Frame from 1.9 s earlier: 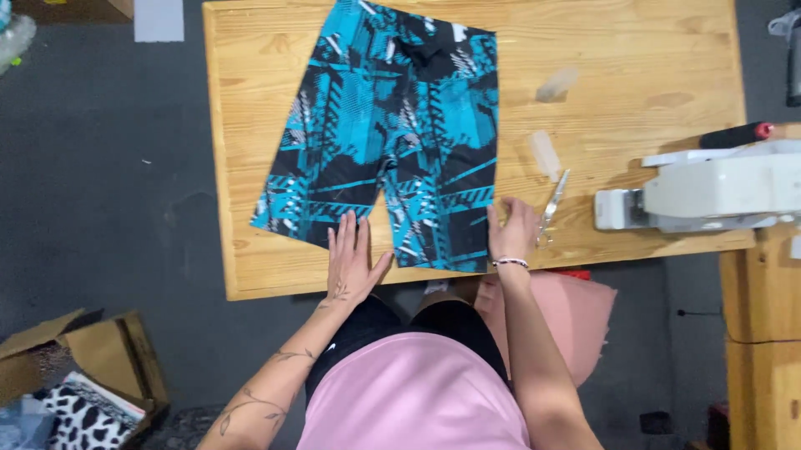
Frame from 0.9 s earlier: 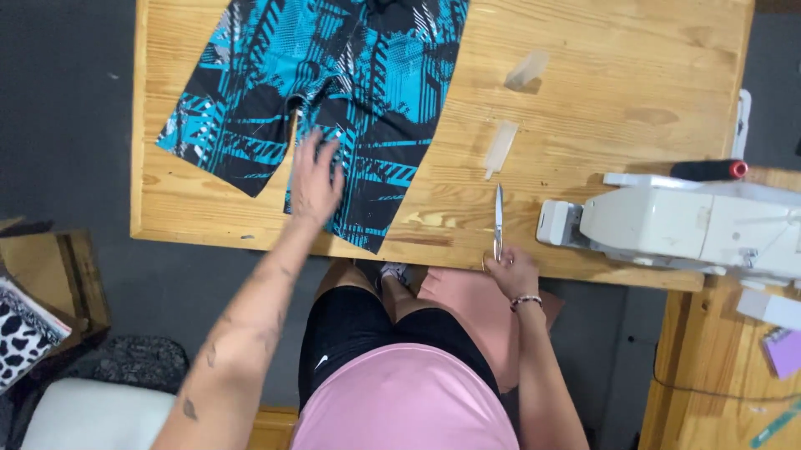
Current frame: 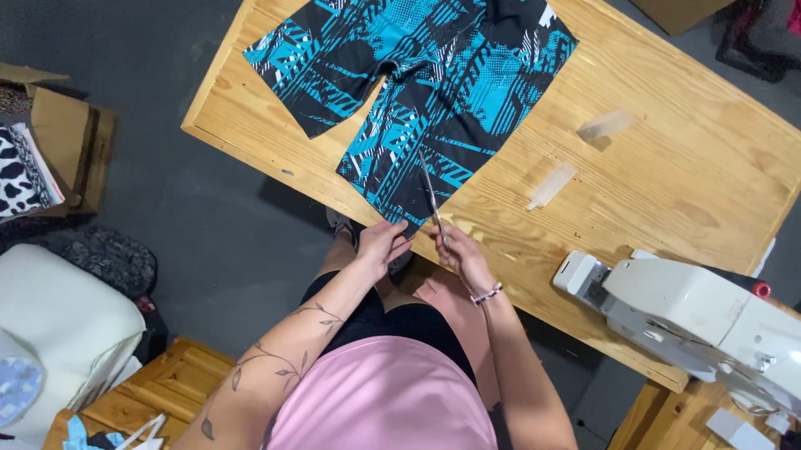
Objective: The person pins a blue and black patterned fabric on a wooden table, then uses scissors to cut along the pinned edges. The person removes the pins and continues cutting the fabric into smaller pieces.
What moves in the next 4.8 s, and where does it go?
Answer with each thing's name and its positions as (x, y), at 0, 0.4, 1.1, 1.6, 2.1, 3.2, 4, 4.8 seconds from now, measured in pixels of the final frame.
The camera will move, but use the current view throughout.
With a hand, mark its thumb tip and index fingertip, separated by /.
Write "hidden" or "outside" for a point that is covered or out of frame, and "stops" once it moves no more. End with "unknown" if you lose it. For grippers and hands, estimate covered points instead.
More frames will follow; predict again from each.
metal scissors: (434, 210) (455, 274) (437, 256) (452, 259) (466, 259) (451, 255) (455, 257) (489, 201)
left hand: (411, 220)/(400, 222) (411, 231)/(398, 230) (410, 231)/(402, 230) (386, 278)/(413, 236) (350, 248)/(408, 234) (351, 226)/(411, 231) (365, 210)/(360, 200) (342, 174)/(338, 163)
right hand: (446, 240)/(433, 230) (453, 302)/(476, 299) (433, 281)/(455, 284) (453, 287)/(473, 289) (465, 289)/(489, 287) (445, 286)/(459, 287) (459, 287)/(475, 284) (406, 242)/(412, 212)

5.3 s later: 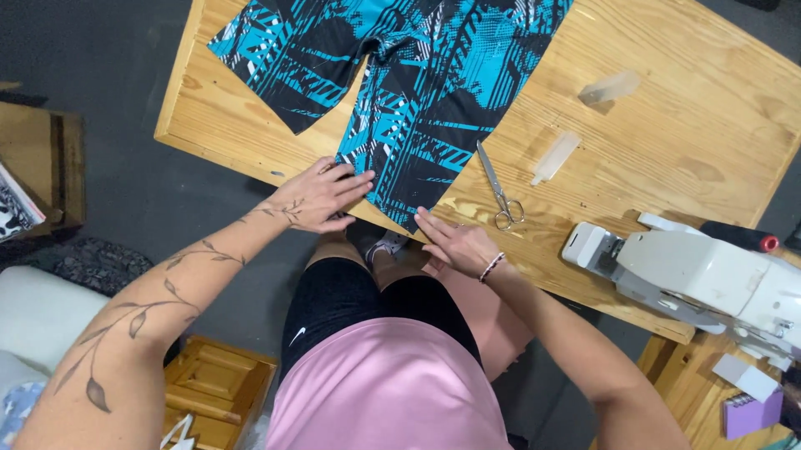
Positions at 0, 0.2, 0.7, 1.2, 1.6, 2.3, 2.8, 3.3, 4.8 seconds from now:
metal scissors: (498, 191) (498, 191) (498, 191) (498, 191) (498, 191) (498, 191) (498, 191) (498, 191) (456, 247)
left hand: (355, 220)/(371, 184) (367, 209)/(373, 196) (370, 257)/(373, 256) (367, 240)/(372, 235) (363, 241)/(367, 235) (352, 235)/(357, 227) (344, 229)/(349, 221) (374, 226)/(369, 219) (415, 215)/(407, 217)
right hand: (425, 249)/(414, 216) (408, 261)/(403, 221) (410, 271)/(398, 216) (405, 266)/(394, 211) (384, 255)/(371, 196) (372, 246)/(360, 185) (350, 228)/(336, 168) (474, 193)/(487, 169) (447, 276)/(471, 272)

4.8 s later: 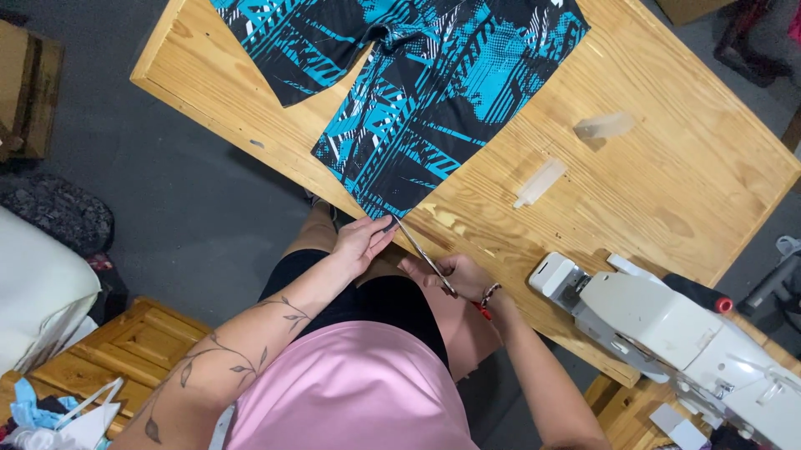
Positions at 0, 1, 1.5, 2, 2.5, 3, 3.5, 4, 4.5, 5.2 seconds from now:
metal scissors: (425, 257) (418, 252) (412, 247) (405, 240) (400, 234) (392, 223) (393, 225) (385, 214) (385, 215) (375, 201)
left hand: (392, 218)/(384, 218) (390, 216)/(375, 218) (388, 217)/(379, 217) (375, 201)/(365, 207) (369, 198)/(365, 205) (364, 193)/(359, 196) (354, 184)/(356, 192) (355, 182)/(352, 188) (339, 168)/(343, 174) (341, 170)/(340, 173)
right hand: (412, 285)/(436, 285) (403, 276)/(429, 280) (397, 269)/(422, 272) (396, 263)/(416, 269) (395, 256)/(419, 259) (384, 249)/(408, 255) (390, 247)/(416, 251) (377, 240)/(404, 247) (385, 239)/(410, 243) (370, 228)/(399, 234)

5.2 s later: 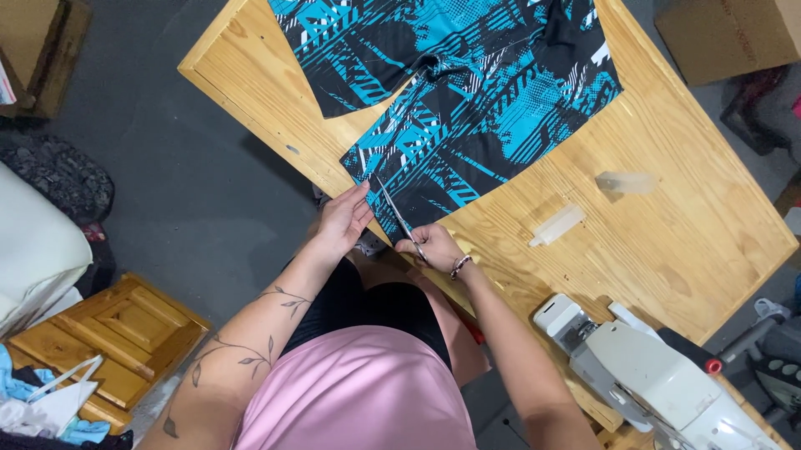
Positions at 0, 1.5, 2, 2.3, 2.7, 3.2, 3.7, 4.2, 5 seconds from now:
left hand: (369, 184)/(365, 185) (332, 138)/(333, 128) (359, 176)/(363, 171) (359, 177)/(358, 173) (347, 211)/(365, 184) (349, 207)/(363, 182) (340, 150)/(331, 119) (349, 138)/(338, 116) (345, 161)/(317, 108)
right hand: (390, 246)/(417, 255) (408, 248)/(427, 267) (409, 252)/(426, 267) (401, 254)/(420, 266) (402, 253)/(423, 265) (394, 243)/(414, 256) stops

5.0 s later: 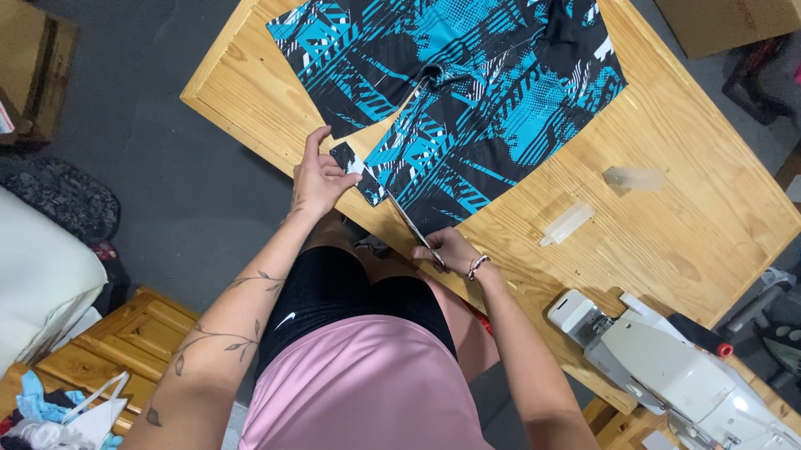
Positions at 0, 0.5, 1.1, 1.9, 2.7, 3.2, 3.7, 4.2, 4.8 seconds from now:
metal scissors: (417, 231) (416, 231) (417, 233) (417, 233) (412, 225) (399, 213) (394, 210) (382, 202) (378, 199)
left hand: (356, 178)/(325, 129) (366, 188)/(344, 151) (335, 161)/(359, 151) (371, 181)/(365, 181) (377, 190)/(373, 190) (376, 192)/(371, 193) (372, 193)/(366, 191) (368, 194)/(363, 194) (360, 198)/(356, 198)
right hand: (406, 256)/(430, 263) (408, 258)/(433, 264) (409, 262)/(432, 263) (416, 263)/(436, 264) (406, 252)/(429, 255) (392, 239)/(415, 243) (384, 238)/(411, 242) (374, 232)/(404, 237) (373, 227)/(402, 229)

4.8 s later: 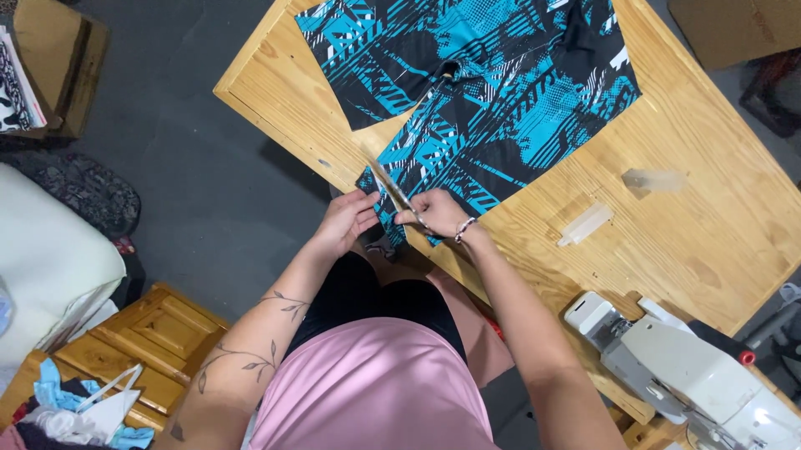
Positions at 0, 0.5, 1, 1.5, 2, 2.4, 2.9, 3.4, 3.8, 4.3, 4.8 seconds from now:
metal scissors: (398, 195) (478, 162) stops
patterned fabric strip: (379, 209) (371, 193) (411, 192) (415, 178) (397, 171) (391, 166) (392, 170) (402, 152) (409, 155) (422, 158) (573, 227)
left hand: (381, 193)/(376, 194) (371, 192)/(367, 189) (396, 163)/(393, 161) (417, 170)/(411, 164) (401, 170)/(396, 170) (403, 149)/(405, 157) (399, 138)/(399, 156) (394, 160)/(413, 144) (416, 134)/(418, 133) (434, 112)/(425, 131) (383, 161)/(377, 152)
right hand: (392, 222)/(420, 224) (484, 196)/(491, 186) (435, 239)/(436, 230) (419, 180)/(448, 155) (427, 153)/(439, 143) (388, 180)/(382, 174) (382, 195)/(376, 181) (408, 188)/(435, 169) (388, 186)/(409, 190) (412, 190)/(431, 182) (499, 210)/(530, 205)

